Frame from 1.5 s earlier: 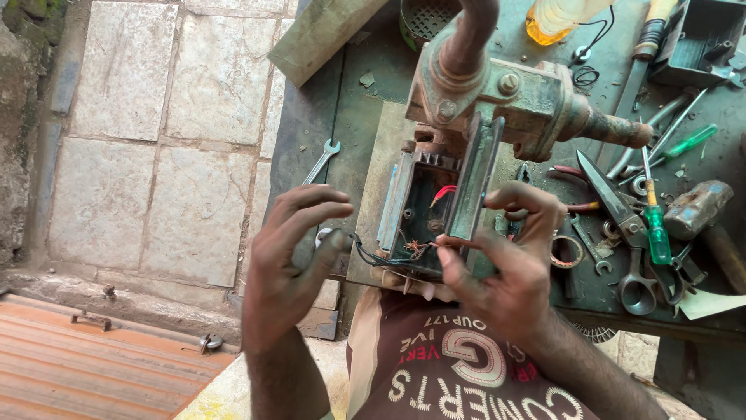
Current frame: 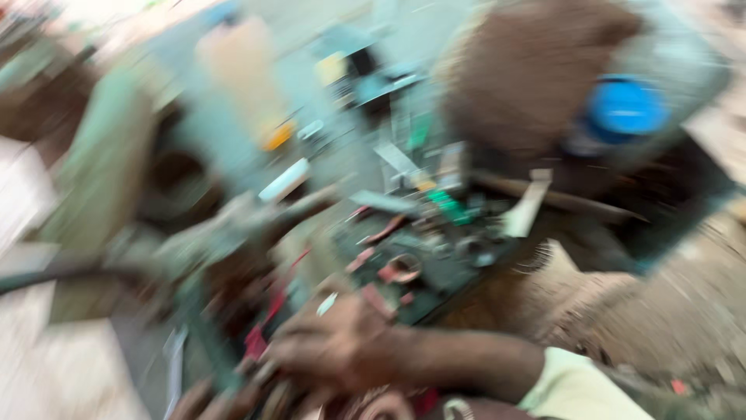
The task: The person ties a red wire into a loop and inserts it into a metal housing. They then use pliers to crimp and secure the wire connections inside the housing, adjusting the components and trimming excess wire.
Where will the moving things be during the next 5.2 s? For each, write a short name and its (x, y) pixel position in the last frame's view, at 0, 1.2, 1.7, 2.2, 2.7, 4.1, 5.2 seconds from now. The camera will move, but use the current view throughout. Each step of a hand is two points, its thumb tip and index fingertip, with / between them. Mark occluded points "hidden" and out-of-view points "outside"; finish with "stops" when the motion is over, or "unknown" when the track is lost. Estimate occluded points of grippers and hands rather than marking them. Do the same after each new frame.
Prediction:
red and black handled pliers: (364, 274) (364, 274) (364, 274) (353, 269) (359, 260) (337, 364) (314, 348)
left hand: (275, 354)/(243, 356) (265, 359)/(262, 342) (283, 348)/(272, 334) (286, 353)/(277, 336) (280, 362)/(271, 348) (287, 344)/(278, 335) (277, 350)/(266, 340)
right hand: (299, 402)/(270, 359) (310, 346)/(305, 331) (376, 309)/(382, 293) (356, 297)/(376, 286) (379, 267)/(389, 263) (345, 393)/(337, 368) (311, 373)/(334, 327)

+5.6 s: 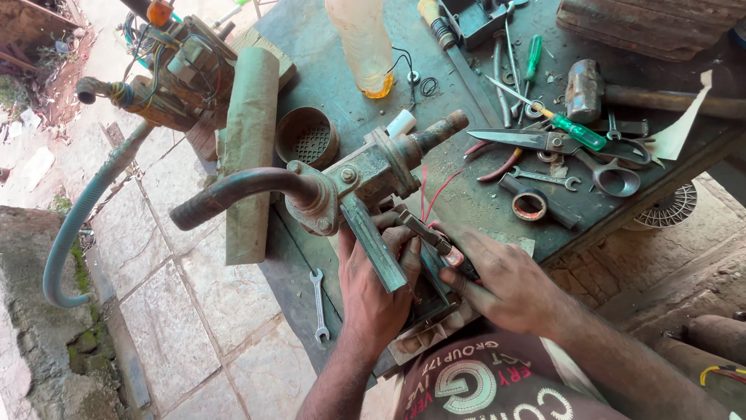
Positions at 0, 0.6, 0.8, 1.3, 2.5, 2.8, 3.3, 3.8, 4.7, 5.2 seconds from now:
red and black handled pliers: (445, 249) (445, 246) (446, 247) (451, 254) (454, 255) (456, 255) (454, 255) (453, 257) (444, 245) (453, 235)
left hand: (416, 244)/(410, 233) (409, 245)/(411, 239) (414, 247)/(411, 236) (422, 255)/(413, 245) (423, 257)/(412, 248) (425, 255)/(417, 243) (423, 253)/(418, 240) (423, 254)/(414, 246) (411, 258)/(407, 244) (421, 256)/(415, 246)
right hand: (442, 274)/(440, 222) (444, 271)/(434, 214) (445, 272)/(444, 239) (449, 287)/(446, 225) (455, 287)/(454, 222) (453, 282)/(455, 244) (454, 286)/(451, 226) (456, 288)/(446, 235) (443, 260)/(446, 251) (454, 251)/(452, 232)

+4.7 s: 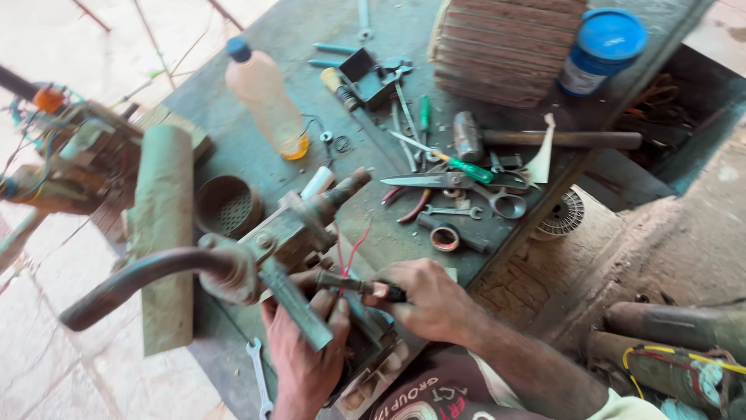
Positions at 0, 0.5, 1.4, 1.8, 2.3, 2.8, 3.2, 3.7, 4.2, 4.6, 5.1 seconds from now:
red and black handled pliers: (371, 288) (380, 276) (520, 133) (435, 238) (387, 287) (387, 289) (395, 287) (392, 289) (385, 289) (388, 284) (387, 272)
red wire: (346, 267) (352, 265) (353, 270) (352, 256) (355, 254) (355, 256) (363, 256) (358, 258) stops
left hand: (343, 308)/(337, 295) (351, 304)/(344, 295) (352, 316)/(344, 305) (350, 301)/(351, 282) (346, 297)/(352, 297) (345, 303)/(357, 296) (358, 304)/(354, 288) (360, 304)/(353, 291) (345, 299)/(348, 295) (347, 309)/(351, 293) (354, 305)/(357, 290)
right hand: (374, 303)/(375, 293) (383, 292)/(379, 274) (494, 144)/(490, 153) (423, 264)/(414, 257) (395, 300)/(365, 256) (389, 310)/(368, 271) (393, 310)/(388, 288) (400, 303)/(382, 269) (395, 309)/(372, 281) (385, 297)/(381, 273) (383, 279)/(380, 255)

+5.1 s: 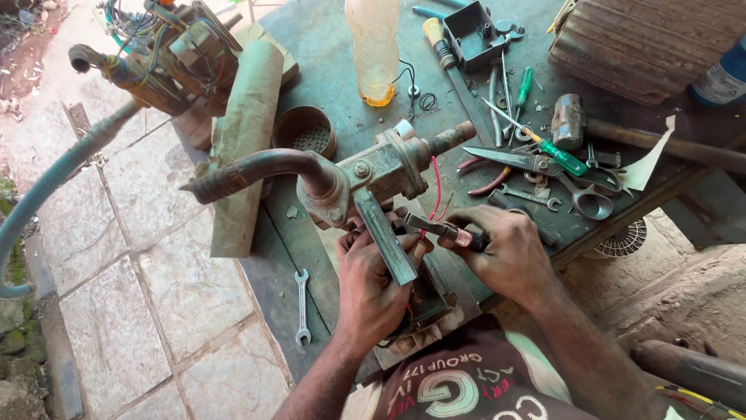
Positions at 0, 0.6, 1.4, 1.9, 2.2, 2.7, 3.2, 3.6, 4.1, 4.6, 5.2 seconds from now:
red and black handled pliers: (455, 234) (507, 190) (496, 223) (491, 249) (481, 262) (454, 256) stops
left hand: (420, 254)/(425, 241) (423, 254)/(425, 247) (426, 259)/(430, 251) (417, 252)/(417, 246) (422, 251)/(419, 243) (424, 253)/(415, 249) (424, 254)/(418, 246) (420, 250)/(419, 244) (410, 245)/(416, 259) (421, 255)/(414, 249) (424, 254)/(414, 245)
right hand: (448, 240)/(452, 216) (500, 191)/(497, 179) (491, 242)/(504, 232) (487, 271)/(464, 245) (476, 283)/(469, 239) (443, 273)/(450, 255) (441, 270)/(443, 248) (439, 269)/(443, 250) (439, 268)/(436, 232) (440, 276)/(441, 258) (445, 270)/(452, 252)

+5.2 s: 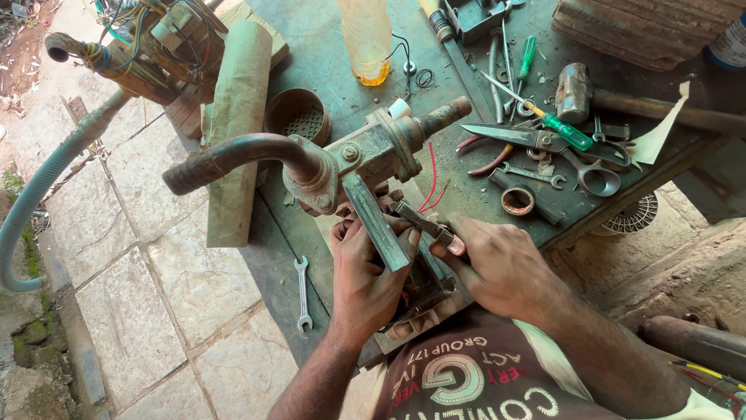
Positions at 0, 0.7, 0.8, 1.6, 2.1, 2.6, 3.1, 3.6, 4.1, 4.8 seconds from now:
red and black handled pliers: (448, 239) (430, 248) (429, 248) (445, 230) (641, 115) (510, 229) (479, 260) (481, 279) (485, 282) (481, 244)
left hand: (419, 239)/(409, 230) (403, 243)/(412, 246) (401, 243)/(412, 252) (412, 244)/(410, 242) (417, 259)/(417, 253) (423, 249)/(421, 242) (419, 251)/(416, 240) (418, 255)/(419, 243) (415, 252)/(424, 245) (416, 262)/(414, 260)
right hand: (444, 254)/(451, 236) (438, 257)/(431, 216) (437, 257)/(432, 218) (438, 223)/(443, 202) (552, 146)/(553, 147) (493, 270)/(475, 253) (459, 273)/(450, 225) (451, 271)/(448, 217) (449, 260)/(469, 238) (475, 221)/(467, 220)

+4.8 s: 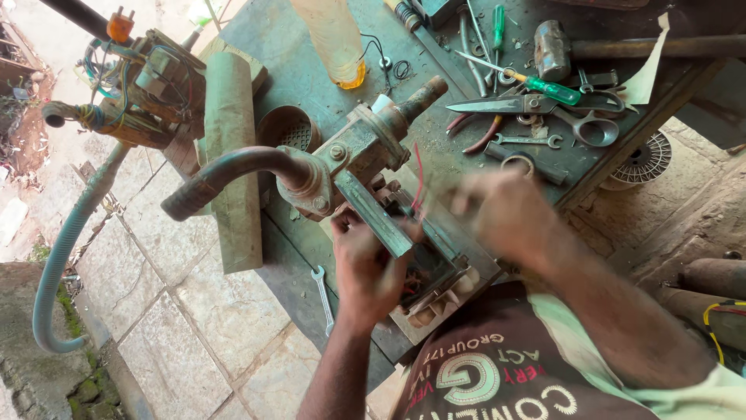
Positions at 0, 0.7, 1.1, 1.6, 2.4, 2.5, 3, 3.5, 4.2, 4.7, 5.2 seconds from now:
red and black handled pliers: (464, 201) (495, 185) (459, 157) stops
red wire: (417, 202) (417, 196) (415, 198) (429, 179) (441, 191) (441, 189) (433, 179) (406, 212) (428, 195) stops
left hand: (416, 245)/(414, 244) (391, 226)/(403, 211) (365, 267)/(352, 242) (394, 248)/(383, 226) (428, 290)/(393, 244) (416, 277)/(386, 241) (426, 266)/(403, 244) (415, 260)/(402, 250) (424, 270)/(417, 253) (439, 269)/(430, 254) (430, 274)/(426, 258)
right hand: (467, 195)/(459, 196) (496, 196)/(492, 187) (457, 178)/(451, 152) (449, 151)/(448, 158) (470, 174)/(469, 182) (472, 173)/(469, 183) (490, 171)/(490, 170) (411, 223)/(398, 209) (433, 255)/(424, 246) (449, 256)/(450, 246) (452, 265)/(448, 249)

